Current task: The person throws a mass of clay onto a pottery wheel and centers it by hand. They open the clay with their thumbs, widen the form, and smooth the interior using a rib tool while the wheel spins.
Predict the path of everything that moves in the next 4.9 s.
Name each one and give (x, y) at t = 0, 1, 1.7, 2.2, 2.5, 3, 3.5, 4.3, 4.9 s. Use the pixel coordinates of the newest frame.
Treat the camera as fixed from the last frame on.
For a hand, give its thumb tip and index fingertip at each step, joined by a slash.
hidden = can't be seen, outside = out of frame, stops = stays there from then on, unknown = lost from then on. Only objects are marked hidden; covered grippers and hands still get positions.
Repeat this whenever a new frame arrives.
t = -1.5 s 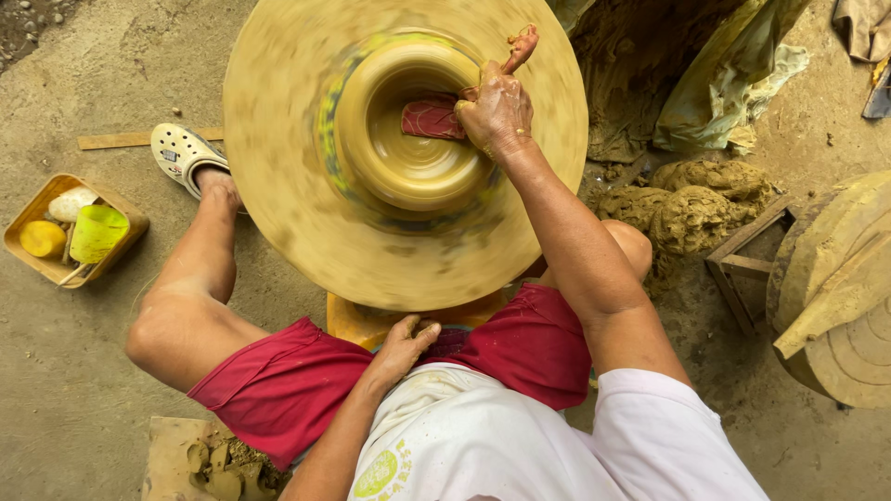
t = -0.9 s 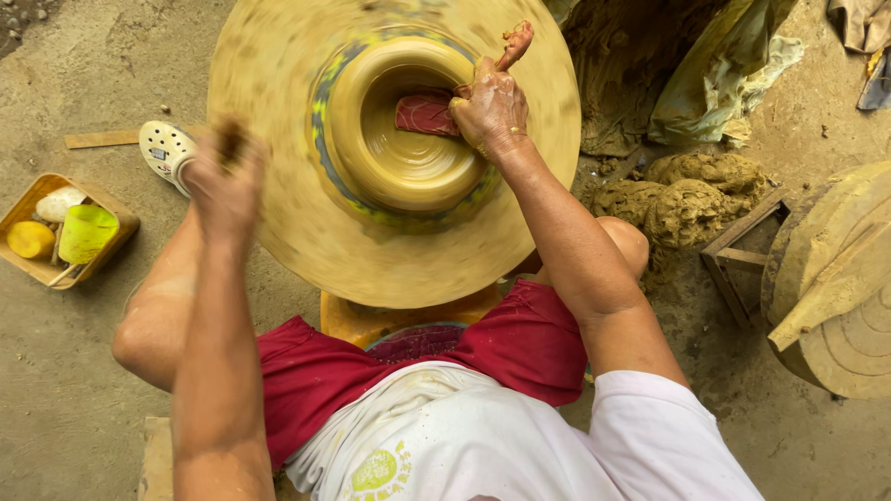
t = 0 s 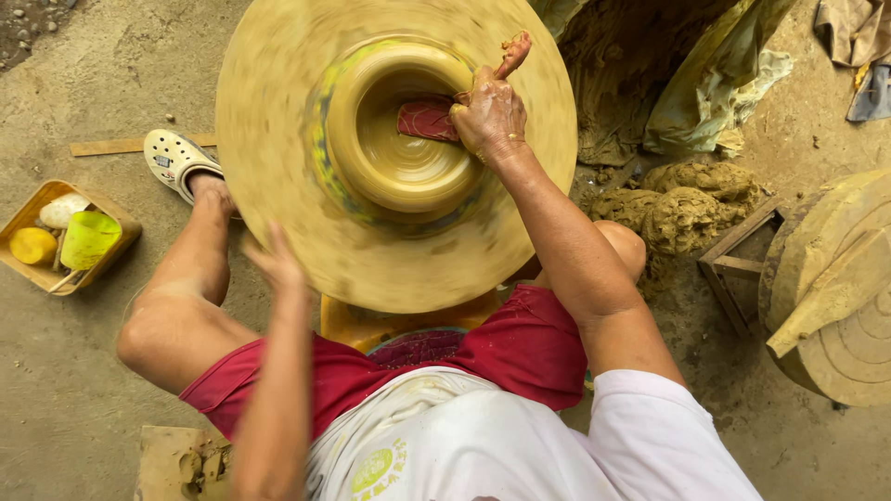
red rib tool: (437, 118) (442, 113) (444, 115) (444, 112) (444, 112) (447, 114) (446, 108) stops
left hand: (277, 215)/(255, 213) (227, 144)/(182, 144) (433, 326)/(435, 331) (432, 326)/(433, 330) (433, 326)/(432, 324) (268, 145)/(244, 128) (429, 334)/(428, 332) (301, 195)/(286, 168) (430, 336)/(430, 326)

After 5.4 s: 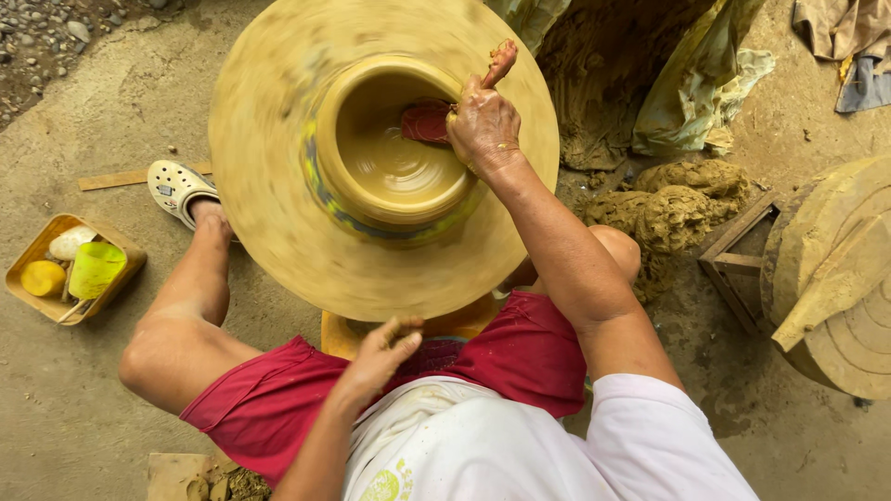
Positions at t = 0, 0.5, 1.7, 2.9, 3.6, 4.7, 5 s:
red rib tool: (439, 122) (441, 117) (442, 115) (444, 107) (444, 108) (446, 106) (450, 102)
left hand: (418, 336)/(420, 322) (283, 238)/(261, 242) (437, 340)/(432, 334) (421, 337)/(418, 332) (420, 336)/(412, 323) (356, 277)/(351, 262) (285, 246)/(282, 251)
right hand: (460, 111)/(474, 95) (463, 109)/(477, 93) (458, 105)/(476, 91) (470, 95)/(477, 85) (466, 99)/(480, 87) (470, 95)/(481, 86) (472, 93)/(485, 83)

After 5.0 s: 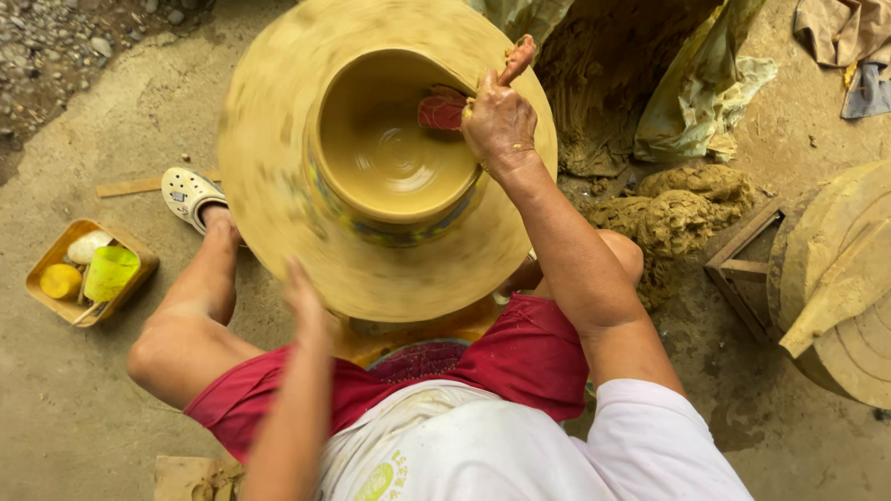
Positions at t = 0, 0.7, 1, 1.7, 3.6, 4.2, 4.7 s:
red rib tool: (451, 110) (445, 125) (449, 129) (441, 126) (886, 382) (635, 303) (622, 313)
left hand: (296, 253)/(295, 259) (452, 341)/(448, 324) (451, 340)/(442, 326) (451, 338)/(441, 322) (428, 346)/(423, 321) (426, 349)/(422, 322) (435, 355)/(427, 326)
right hand: (473, 100)/(485, 90) (457, 112)/(481, 94) (468, 113)/(485, 97) (475, 109)/(486, 90) (820, 277)/(855, 250) (586, 301)/(594, 284) (491, 195)/(480, 187)

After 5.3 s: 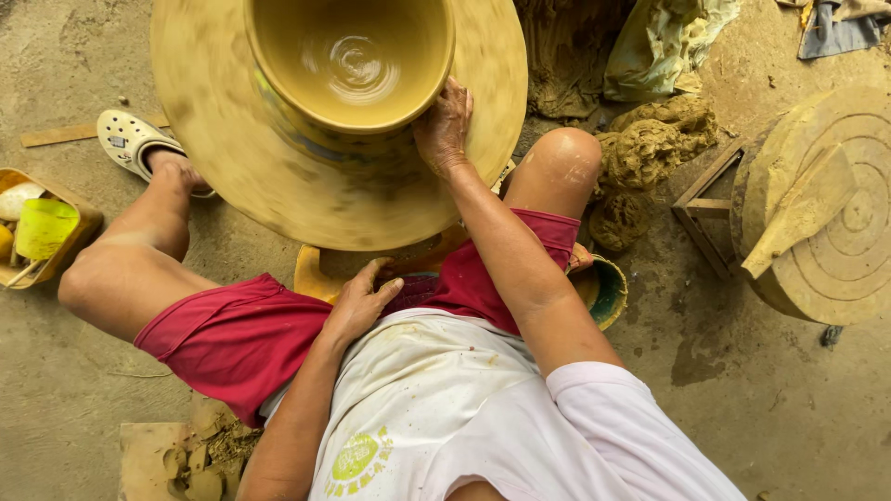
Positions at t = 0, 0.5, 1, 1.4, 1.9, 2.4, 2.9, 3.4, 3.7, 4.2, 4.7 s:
brown wooden rib: hidden hidden hidden hidden hidden hidden hidden (756, 285) (618, 72) (449, 64) (444, 66)
left hand: (400, 281)/(387, 258) (399, 280)/(387, 256) (399, 278)/(385, 255) (400, 279)/(387, 256) (388, 286)/(381, 262) (375, 289)/(366, 266) (375, 294)/(364, 272) (226, 166)/(215, 162) (427, 273)/(428, 267) (413, 268)/(414, 259) (415, 268)/(413, 259)
right hand: (416, 106)/(418, 83) (407, 108)/(413, 88) (399, 111)/(413, 89) (402, 114)/(414, 85) (583, 64)/(586, 63) (584, 285)/(587, 283) (539, 278)/(548, 268) (733, 298)/(730, 318) (570, 91)/(570, 82) (436, 90)/(438, 83) (453, 85)/(447, 76)

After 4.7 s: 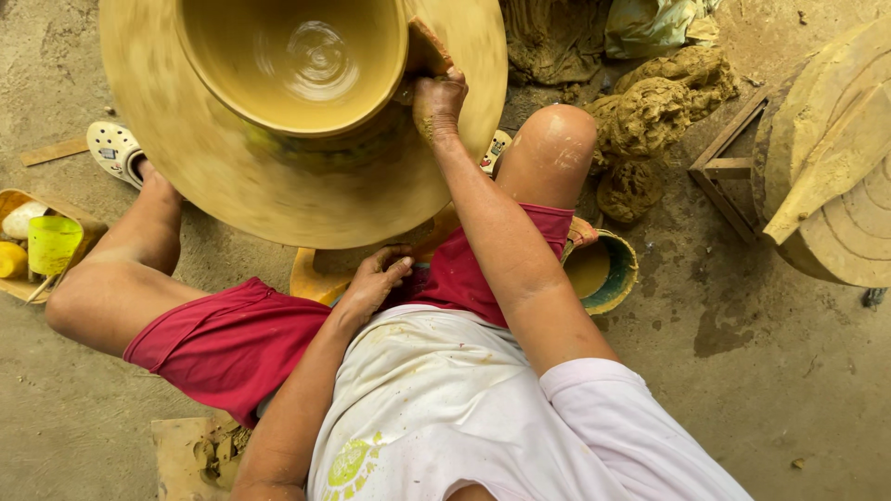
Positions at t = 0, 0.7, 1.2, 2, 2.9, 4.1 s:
left hand: (410, 259)/(410, 250) (412, 268)/(412, 255) (296, 216)/(297, 223) (409, 16)/(376, 57) (420, 21)/(382, 62) (434, 28)/(397, 72)
right hand: (439, 67)/(432, 58) (417, 79)/(424, 67) (424, 77)/(426, 69) (418, 79)/(416, 57) (410, 75)/(411, 52) (410, 82)/(410, 53)

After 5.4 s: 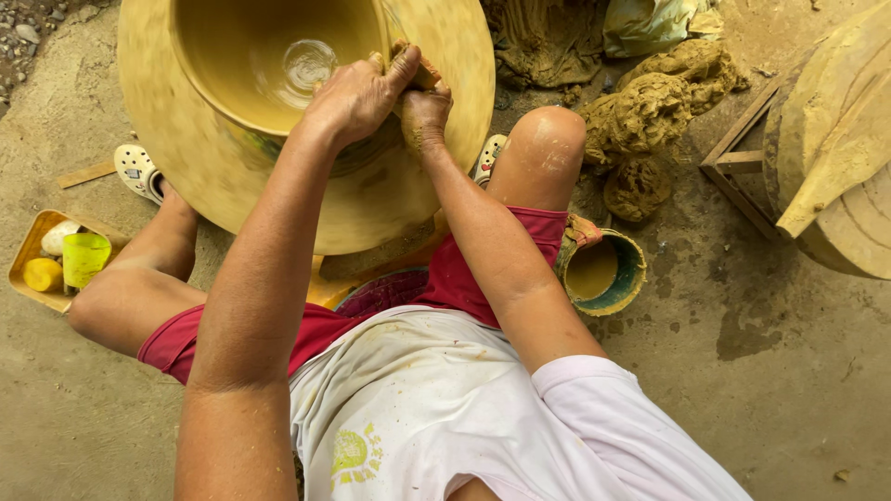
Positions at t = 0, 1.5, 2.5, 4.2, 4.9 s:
brown wooden rib: (422, 71) (415, 60) (422, 63) (673, 187) hidden
thin cutting string: hidden hidden hidden (150, 394) (159, 320)
left hand: (418, 53)/(386, 88) (424, 78)/(362, 57) (414, 88)/(363, 61) (217, 243)/(220, 237) (222, 325)/(220, 326)
right hand: (401, 81)/(405, 56) (416, 74)/(414, 84) (413, 79)/(416, 79) (653, 195)/(669, 172) (711, 73)/(721, 41)

